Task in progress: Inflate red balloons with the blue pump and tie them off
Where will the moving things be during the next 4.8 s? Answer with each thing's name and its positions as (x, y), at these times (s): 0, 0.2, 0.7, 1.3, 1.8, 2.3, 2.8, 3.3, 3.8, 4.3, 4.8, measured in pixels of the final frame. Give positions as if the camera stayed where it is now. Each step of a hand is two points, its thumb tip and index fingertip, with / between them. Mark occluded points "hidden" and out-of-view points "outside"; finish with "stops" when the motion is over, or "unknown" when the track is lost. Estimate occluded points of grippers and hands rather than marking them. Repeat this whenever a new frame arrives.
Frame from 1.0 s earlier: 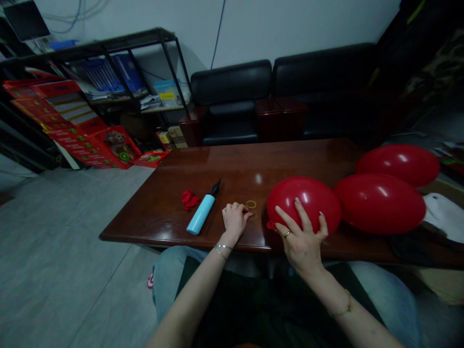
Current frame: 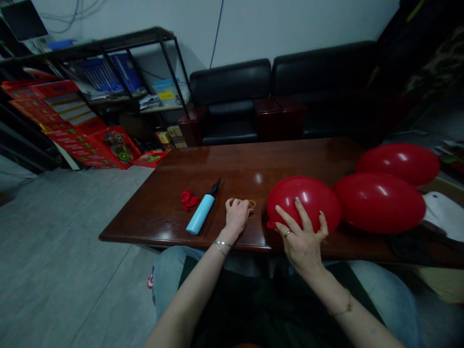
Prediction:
inflated red balloon: (304, 205) (304, 205) (303, 206) (300, 205) (296, 204) (291, 203) (290, 203) (288, 205) (283, 205) (281, 204) (295, 202)
yellow rubber band: (249, 210) (248, 208) (252, 208) (263, 221) (265, 223) hidden hidden hidden (269, 221) (267, 216) (273, 214)
left hand: (252, 210)/(249, 210) (250, 209)/(251, 207) (253, 209)/(249, 209) (272, 231)/(269, 216) (263, 222)/(266, 223) (259, 225)/(265, 228) (265, 231)/(267, 236) (267, 236)/(270, 240) (260, 221)/(254, 218) (255, 205)/(252, 206) (265, 217)/(268, 216)
right hand: (279, 226)/(273, 223) (279, 226)/(272, 223) (278, 224)/(271, 221) (275, 222)/(267, 218) (271, 220)/(264, 216) (272, 224)/(266, 214) (268, 221)/(255, 221) (266, 224)/(258, 226) (282, 221)/(282, 225) (276, 231)/(284, 244) (270, 200)/(281, 177)

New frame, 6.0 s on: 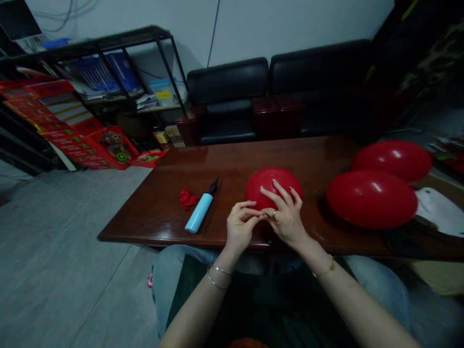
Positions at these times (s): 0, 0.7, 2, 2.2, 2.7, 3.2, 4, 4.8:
inflated red balloon: (274, 194) (276, 194) (272, 197) (268, 198) (272, 200) (277, 203) (286, 207) (289, 202)
yellow rubber band: hidden hidden (260, 220) (257, 225) (255, 214) (265, 211) hidden (271, 218)
left hand: (263, 214)/(261, 214) (264, 220)/(268, 218) (253, 221)/(252, 220) (255, 230)/(249, 233) (245, 204)/(244, 191) (273, 222)/(265, 198) (268, 220)/(274, 223) (268, 209)/(266, 213)
right hand: (261, 213)/(260, 214) (265, 214)/(262, 217) (268, 219)/(262, 222) (266, 219)/(260, 221) (267, 218)/(262, 217) (271, 217)/(265, 211) (279, 213)/(262, 205) (277, 222)/(277, 230)

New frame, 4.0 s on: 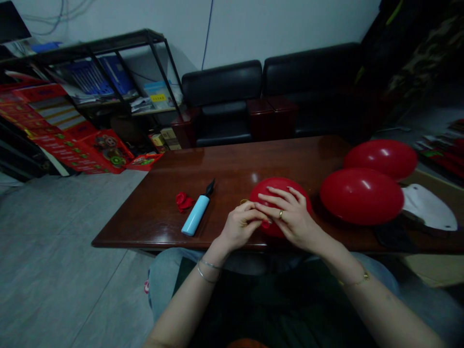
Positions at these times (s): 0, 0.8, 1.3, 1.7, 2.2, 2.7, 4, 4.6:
inflated red balloon: (281, 207) (283, 202) (281, 202) (280, 198) (275, 197) (276, 196) (265, 200) (269, 201)
yellow rubber band: hidden (266, 218) (263, 209) (260, 203) hidden hidden (256, 223) (261, 215)
left hand: (264, 220)/(269, 223) (263, 209)/(261, 213) (270, 214)/(269, 213) (263, 212)/(264, 203) (260, 209)/(264, 207) (270, 226)/(270, 222) (253, 225)/(249, 225) (262, 216)/(255, 201)
right hand: (274, 213)/(257, 205) (271, 221)/(272, 229) (273, 202)/(278, 184) (262, 212)/(260, 199) (269, 213)/(262, 215) (264, 216)/(263, 221) (265, 220)/(260, 222) (269, 222)/(262, 214)

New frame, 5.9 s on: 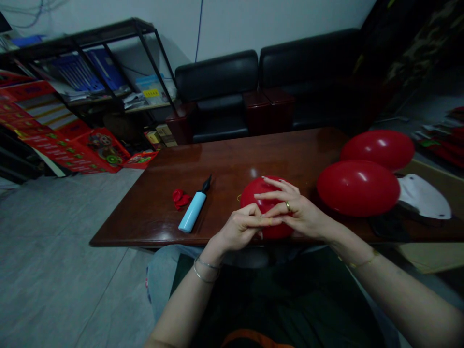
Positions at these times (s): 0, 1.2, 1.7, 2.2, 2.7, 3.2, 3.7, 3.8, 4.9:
inflated red balloon: (271, 207) (261, 194) (277, 196) (275, 192) (273, 192) (266, 192) (263, 192) (262, 192) (266, 195)
yellow rubber band: hidden (278, 200) hidden hidden hidden hidden hidden hidden (259, 208)
left hand: (266, 225)/(280, 222) (264, 209)/(262, 208) (275, 217)/(273, 216) (266, 215)/(270, 215) (268, 221)/(262, 215) (261, 216)/(264, 217) (261, 220)/(262, 217) (262, 227)/(263, 221) (259, 208)/(251, 197)
right hand: (272, 213)/(262, 221) (268, 204)/(277, 181) (268, 209)/(260, 204) (265, 213)/(262, 214) (262, 215)/(261, 215) (263, 214)/(260, 219) (262, 219)/(261, 223) (263, 218)/(260, 223) (265, 211)/(260, 207)

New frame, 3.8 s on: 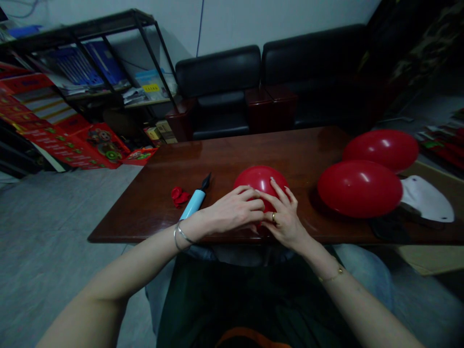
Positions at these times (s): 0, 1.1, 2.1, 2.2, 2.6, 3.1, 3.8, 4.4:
inflated red balloon: (262, 191) (265, 194) (266, 196) (267, 198) (269, 200) (270, 198) stops
left hand: (261, 226)/(262, 221) (258, 207)/(250, 196) (258, 212)/(269, 213) (257, 212)/(267, 215) (254, 213)/(265, 214) (256, 216)/(258, 217) (258, 208)/(248, 202) (256, 206)/(253, 200)
right hand: (261, 217)/(259, 222) (264, 211)/(259, 207) (267, 204)/(258, 210) (268, 206)/(262, 211) (265, 208)/(255, 207) (263, 213)/(257, 215) (259, 213)/(255, 209) (270, 208)/(266, 208)

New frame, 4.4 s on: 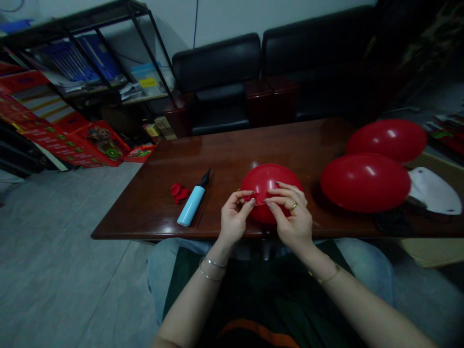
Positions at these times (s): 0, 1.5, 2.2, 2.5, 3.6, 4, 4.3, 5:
inflated red balloon: (272, 193) (265, 189) (262, 190) (261, 187) (272, 191) (268, 189) (271, 191) (270, 185)
left hand: (255, 201)/(252, 195) (250, 200)/(254, 200) (245, 199)/(247, 197) (253, 205)/(255, 204) (254, 206)/(257, 208) (252, 205)/(257, 206) (255, 210)/(261, 210) (260, 205)/(261, 204)
right hand: (268, 202)/(264, 203) (259, 206)/(255, 195) (260, 208)/(256, 208) (256, 208)/(246, 202) (266, 196)/(265, 198) (269, 201)/(255, 197) (266, 198)/(260, 190) (259, 204)/(257, 204)

